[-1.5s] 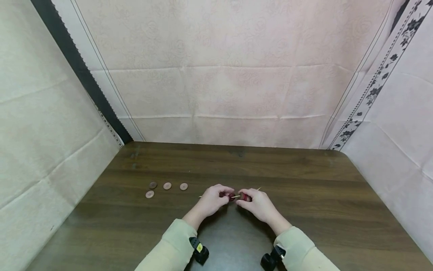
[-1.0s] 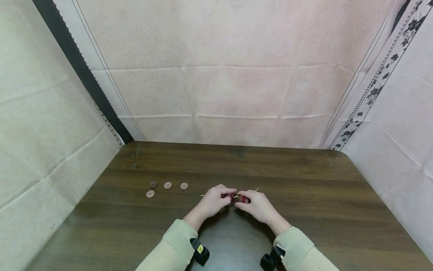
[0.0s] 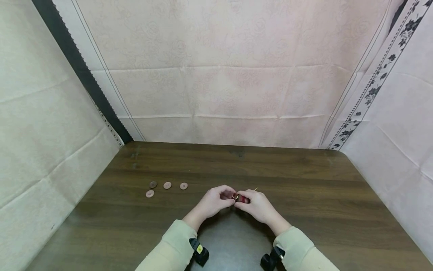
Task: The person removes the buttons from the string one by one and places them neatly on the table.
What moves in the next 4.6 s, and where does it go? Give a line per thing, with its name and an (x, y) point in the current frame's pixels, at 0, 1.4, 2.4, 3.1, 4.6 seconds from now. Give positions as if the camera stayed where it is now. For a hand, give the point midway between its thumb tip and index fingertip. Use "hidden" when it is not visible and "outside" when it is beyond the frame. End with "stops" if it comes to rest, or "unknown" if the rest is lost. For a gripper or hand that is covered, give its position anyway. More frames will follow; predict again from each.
dark red button: (233, 196) (212, 192) (198, 188) (190, 188) (166, 188)
left hand: (234, 197) (213, 191) (199, 189) (191, 189) (165, 190)

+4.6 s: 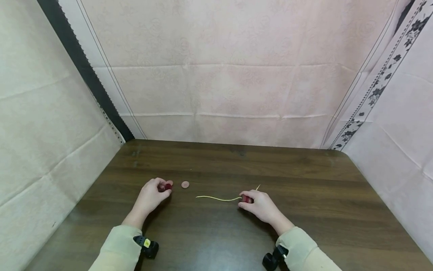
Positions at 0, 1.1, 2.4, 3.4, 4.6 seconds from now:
left hand: (167, 188) (165, 193) (195, 191) (212, 195) (226, 197)

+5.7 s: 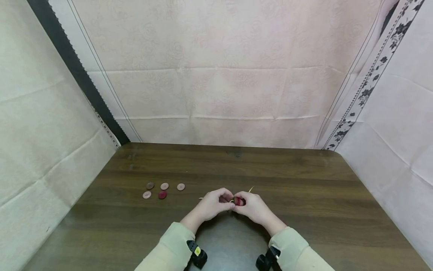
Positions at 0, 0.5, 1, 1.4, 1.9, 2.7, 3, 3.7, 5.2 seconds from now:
gray-brown button: (233, 200) (232, 200) (230, 198) (225, 197) (219, 195) (208, 193) (205, 193) (193, 191) (179, 193)
left hand: (233, 201) (234, 201) (232, 200) (226, 198) (219, 195) (209, 194) (205, 193) (194, 192) (180, 195)

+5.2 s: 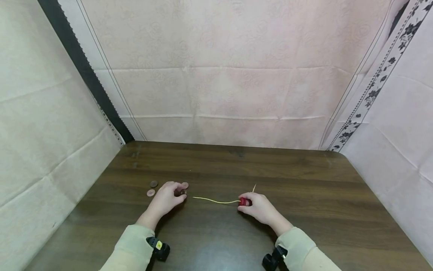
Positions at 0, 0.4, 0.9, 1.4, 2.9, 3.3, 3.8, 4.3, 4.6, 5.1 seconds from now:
left hand: (184, 193) (183, 195) (183, 195) (183, 195) (205, 192) (211, 192) (217, 194) (222, 195) (227, 195) (232, 198)

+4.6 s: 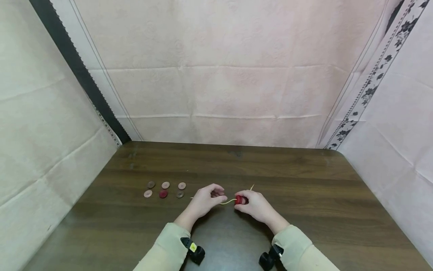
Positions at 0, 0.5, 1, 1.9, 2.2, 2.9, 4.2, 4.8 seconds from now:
bright red button: hidden (235, 198) (235, 196) (234, 197) (234, 198) (227, 196) (210, 191) (203, 189)
left hand: (224, 195) (230, 197) (234, 199) (233, 200) (234, 200) (228, 198) (211, 193) (203, 192)

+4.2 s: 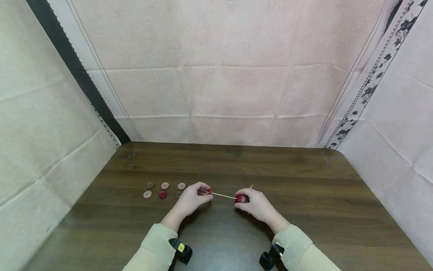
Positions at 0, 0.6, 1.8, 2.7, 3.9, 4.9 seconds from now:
bright red button: (210, 191) (202, 190) (191, 189) (174, 189) (150, 197) (143, 201)
left hand: (210, 193) (203, 192) (191, 191) (174, 191) (150, 198) (144, 203)

